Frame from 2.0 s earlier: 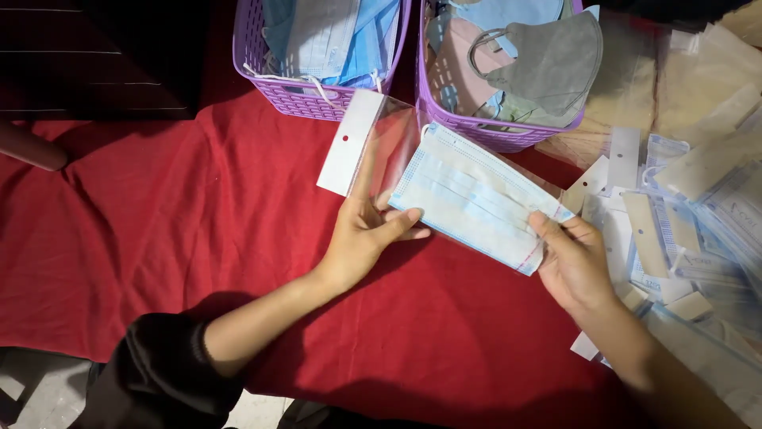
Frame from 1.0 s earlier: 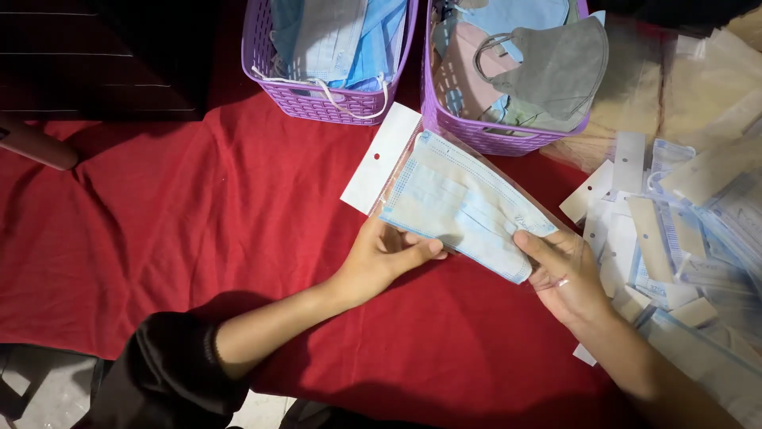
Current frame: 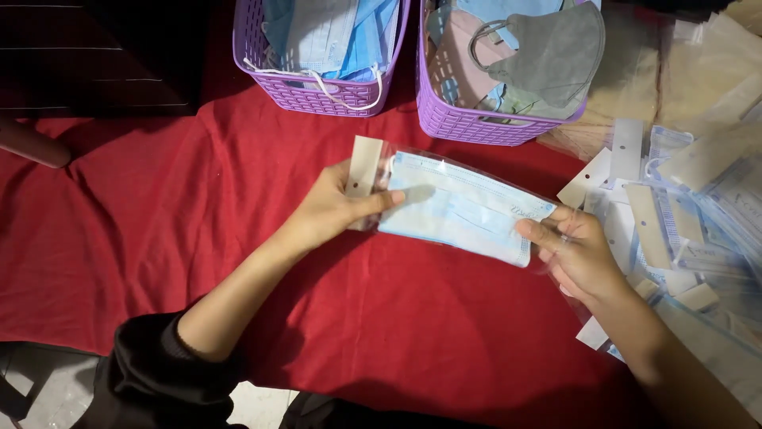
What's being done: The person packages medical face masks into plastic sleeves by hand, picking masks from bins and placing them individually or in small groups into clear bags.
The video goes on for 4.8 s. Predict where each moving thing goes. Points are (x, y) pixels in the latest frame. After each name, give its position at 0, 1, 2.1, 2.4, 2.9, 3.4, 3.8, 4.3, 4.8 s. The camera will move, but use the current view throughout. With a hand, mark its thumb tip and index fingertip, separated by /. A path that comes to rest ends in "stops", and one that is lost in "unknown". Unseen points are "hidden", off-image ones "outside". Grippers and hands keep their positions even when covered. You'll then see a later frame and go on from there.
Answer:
pale blue surgical mask: (462, 209) (445, 220) (437, 233) (439, 231) (490, 227) outside outside stops
clear plastic sleeve with white header: (452, 206) (428, 217) (428, 232) (430, 230) (481, 224) outside outside stops
left hand: (402, 203)/(387, 195) (438, 263)/(442, 184) (448, 262)/(442, 187) (444, 263)/(440, 189) (448, 277)/(440, 191) (443, 271)/(448, 199) (445, 268)/(448, 195) (444, 271)/(442, 194) (342, 28)/(318, 31)
right hand: (520, 225)/(518, 210) (513, 221)/(504, 203) (549, 207)/(557, 185) (472, 251)/(478, 193) (565, 221)/(558, 205) outside outside (443, 263)/(447, 204) (441, 270)/(443, 213)

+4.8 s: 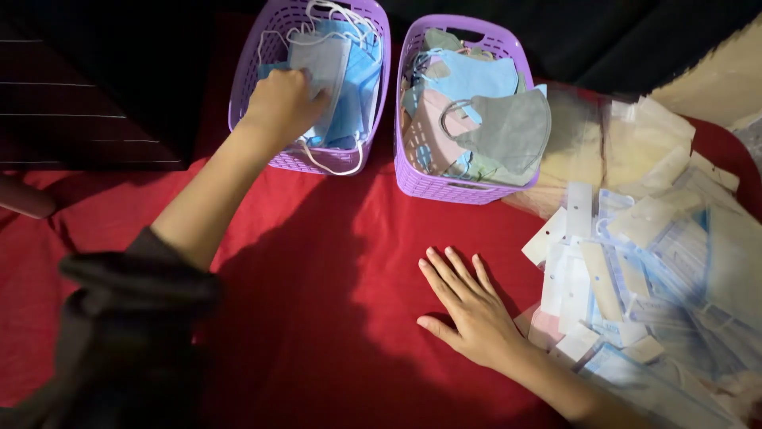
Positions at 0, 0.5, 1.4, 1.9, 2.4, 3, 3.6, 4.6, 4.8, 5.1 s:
pale blue surgical mask: (317, 83) (304, 33) (459, 265) (443, 292) (431, 299) (428, 298) (428, 295) (423, 254) (424, 261) (427, 269)
clear plastic sleeve with white header: hidden hidden hidden (657, 157) (649, 151) (698, 101) (549, 222) (422, 272) (424, 277) (426, 283)
left hand: (330, 96)/(309, 97) (278, 54)/(286, 38) (393, 263)/(365, 212) (403, 285)/(412, 288) (395, 290)/(409, 290) (390, 284)/(402, 278) (390, 277)/(406, 275) (372, 257)/(383, 233) (376, 254)/(388, 240) (382, 263)/(399, 245)
right hand: (419, 320)/(421, 264) (425, 312)/(425, 263) (509, 252)/(505, 231) (530, 266)/(511, 239) (679, 131)/(677, 125) (700, 109)/(701, 102) (593, 218)/(570, 226) (503, 246)/(495, 227) (508, 243)/(497, 228) (491, 259)/(485, 251)

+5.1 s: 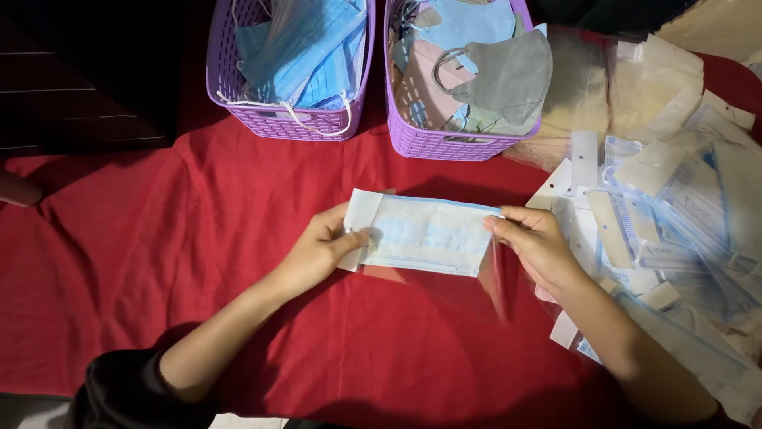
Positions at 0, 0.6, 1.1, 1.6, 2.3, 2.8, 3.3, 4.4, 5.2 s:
pale blue surgical mask: (424, 235) (443, 206) (445, 207) (442, 205) (441, 209) (547, 155) (525, 176) (481, 210) (477, 217)
clear plastic sleeve with white header: (421, 247) (380, 203) (381, 211) (350, 244) (359, 236) (360, 231) (364, 238) (347, 237) (340, 245)
left hand: (376, 230)/(392, 211) (317, 198)/(282, 128) (412, 202)/(411, 168) (400, 213)/(397, 199) (406, 210)/(406, 181) (401, 203)/(399, 175) (405, 209)/(408, 184) (405, 192)/(404, 202) (407, 205)/(409, 190)
right hand: (491, 221)/(484, 213) (502, 197)/(498, 184) (493, 205)/(500, 180) (484, 206)/(485, 190) (487, 211)/(488, 198) (627, 169)/(632, 151) (592, 179)/(600, 160) (542, 209)/(532, 192) (536, 211)/(525, 197)

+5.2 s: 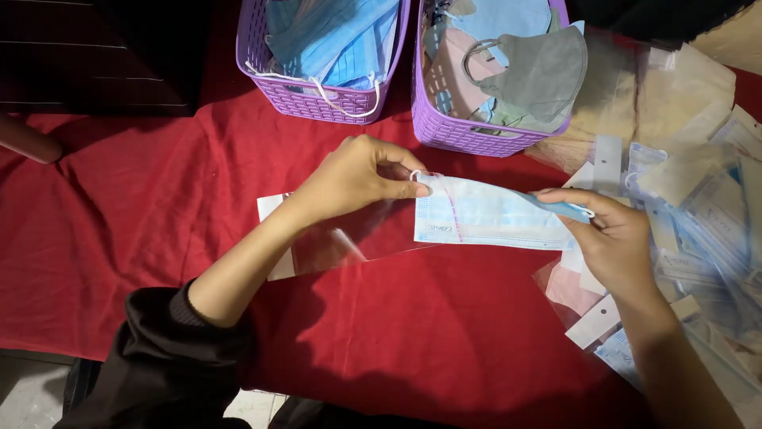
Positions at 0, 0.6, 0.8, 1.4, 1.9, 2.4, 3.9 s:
pale blue surgical mask: (495, 213) (468, 232) (480, 216) (459, 214) (466, 201) (460, 194) (432, 195)
clear plastic sleeve with white header: (362, 226) (361, 231) (356, 229) (368, 203) (383, 185) (394, 173) (409, 188)
left hand: (427, 195)/(430, 180) (428, 209)/(441, 184) (428, 200)/(435, 183) (417, 159)/(418, 141) (424, 226)/(438, 239) (416, 193)/(401, 153) (441, 233)/(446, 228)
right hand: (555, 213)/(544, 198) (526, 214)/(511, 192) (539, 210)/(534, 189) (511, 211)/(506, 204) (510, 203)/(508, 208) (506, 209)/(506, 195) (487, 214)/(483, 199)

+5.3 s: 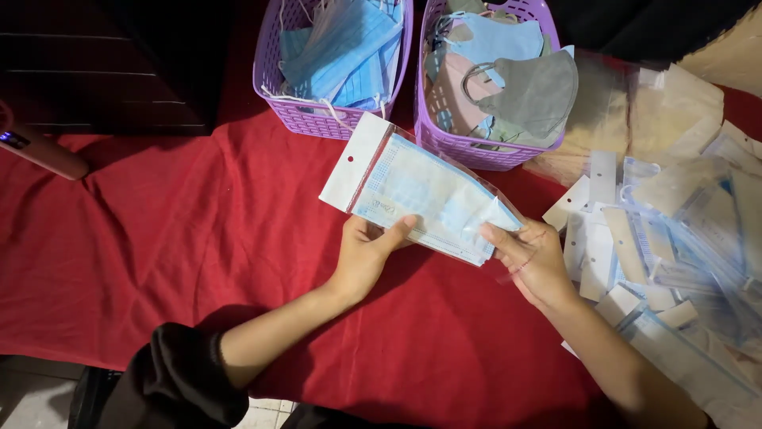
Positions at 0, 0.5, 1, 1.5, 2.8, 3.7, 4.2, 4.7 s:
pale blue surgical mask: (436, 198) (438, 215) (446, 209) (451, 218) (655, 205) (747, 214) stops
clear plastic sleeve with white header: (419, 192) (427, 213) (441, 207) (447, 218) (646, 197) (738, 208) stops
left hand: (414, 220)/(412, 207) (370, 177)/(373, 153) (390, 199)/(377, 181) (378, 226)/(360, 183) (426, 290)/(437, 226) (426, 280)/(427, 218) (377, 98)/(388, 92) (345, 95)/(327, 77)
right hand: (476, 225)/(477, 203) (503, 226)/(503, 211) (529, 197)/(511, 193) (537, 192)/(534, 176) (717, 221)/(703, 201) (464, 243)/(460, 208) (443, 259)/(431, 224) (444, 258)/(432, 222)

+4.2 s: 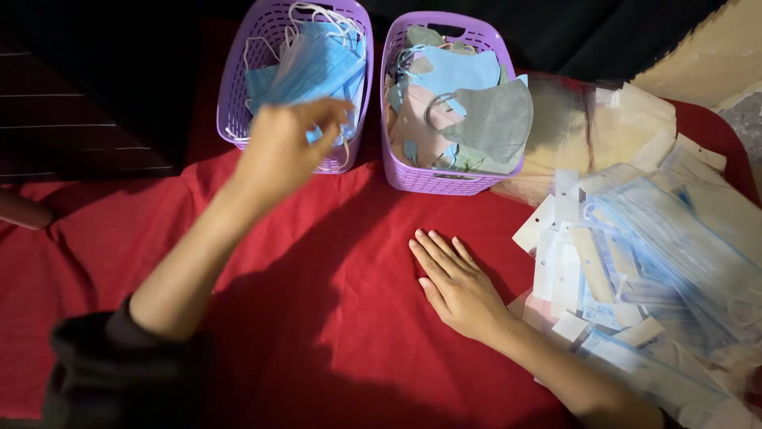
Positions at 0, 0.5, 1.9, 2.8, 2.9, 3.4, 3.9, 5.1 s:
bright blue surgical mask: (314, 69) (315, 75) (419, 264) (420, 274) stops
clear plastic sleeve with white header: hidden hidden (638, 135) (638, 135) (638, 135) (638, 135) (639, 135) (544, 224)
left hand: (345, 127)/(356, 120) (319, 120)/(301, 103) (402, 287)/(406, 249) (392, 265)/(393, 274) (392, 266)/(394, 274) (389, 265)/(387, 274) (389, 265)/(384, 276) (384, 259)/(393, 262)
right hand: (423, 280)/(409, 245) (424, 279)/(410, 243) (462, 247)/(457, 227) (544, 233)/(527, 199) (588, 205)/(575, 179) (634, 144)/(641, 136) (654, 128)/(656, 119) (532, 256)/(529, 251)

